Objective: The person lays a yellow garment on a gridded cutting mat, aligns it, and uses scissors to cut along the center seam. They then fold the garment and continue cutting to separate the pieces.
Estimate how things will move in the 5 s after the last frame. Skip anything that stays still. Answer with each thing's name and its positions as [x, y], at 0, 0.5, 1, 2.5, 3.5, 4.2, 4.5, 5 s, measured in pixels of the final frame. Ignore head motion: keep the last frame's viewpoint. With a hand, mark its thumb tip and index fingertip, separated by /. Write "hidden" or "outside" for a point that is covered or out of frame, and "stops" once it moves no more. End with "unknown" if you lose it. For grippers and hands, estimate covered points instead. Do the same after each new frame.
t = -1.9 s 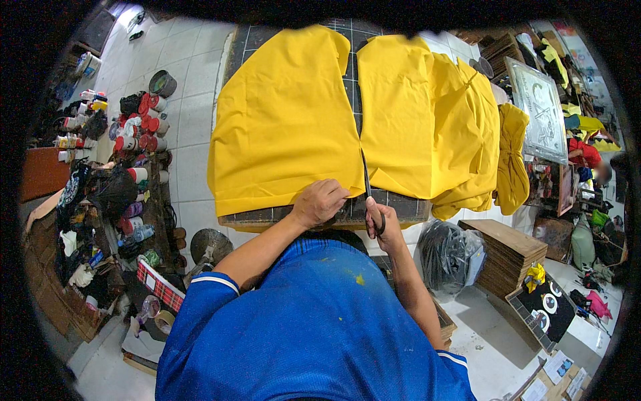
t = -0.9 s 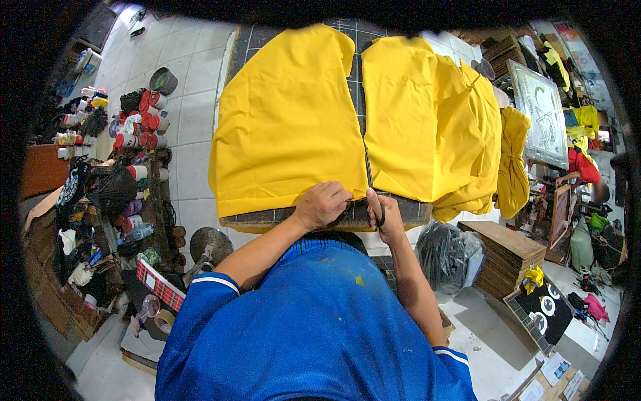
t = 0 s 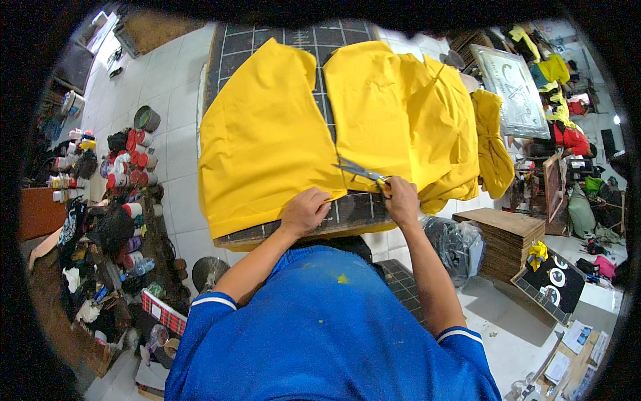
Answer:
yellow garment panel with tapered top: [268, 142] [270, 142] [276, 141] [281, 88] outside [294, 46] [296, 63] [304, 91]
yellow fabric offcut: [369, 115] [453, 110] [439, 116] stops
black-handled scissors: [371, 175] [535, 168] [410, 155] hidden hidden hidden hidden hidden
left hand: [328, 205]/[327, 198] [321, 195]/[318, 189] [308, 201]/[301, 187] [69, 149]/[53, 126] unknown
right hand: [383, 192]/[389, 185] [524, 164]/[527, 169] [403, 162]/[412, 169] [593, 132]/[574, 100] unknown

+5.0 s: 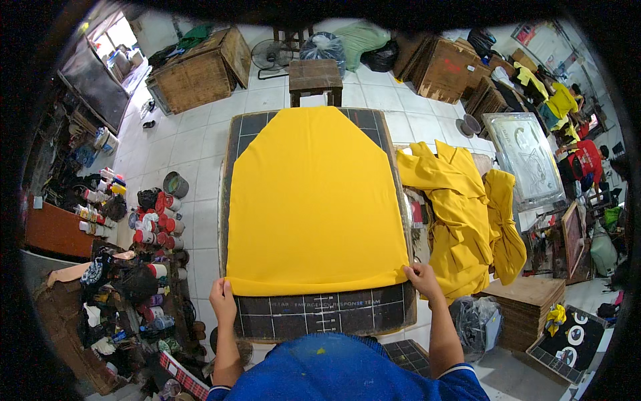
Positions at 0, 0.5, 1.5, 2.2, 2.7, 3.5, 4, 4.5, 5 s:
yellow garment panel with tapered top: [314, 204] [307, 207] [310, 223] [313, 233] [313, 236] [313, 239] [313, 242] [318, 249] [308, 259]
left hand: [226, 281]/[228, 280] [229, 285]/[229, 283] [233, 313]/[233, 310] [235, 326]/[233, 322] [236, 330]/[235, 325] [237, 332]/[235, 329] [238, 332]/[235, 328] [238, 333]/[238, 328] [241, 337]/[238, 329]
right hand: [405, 267]/[412, 275] [409, 269]/[413, 279] [410, 295]/[419, 304] [410, 307]/[417, 317] [411, 311]/[415, 319] [411, 314]/[417, 322] [411, 313]/[419, 317] [412, 319]/[410, 322] [414, 319]/[414, 321]

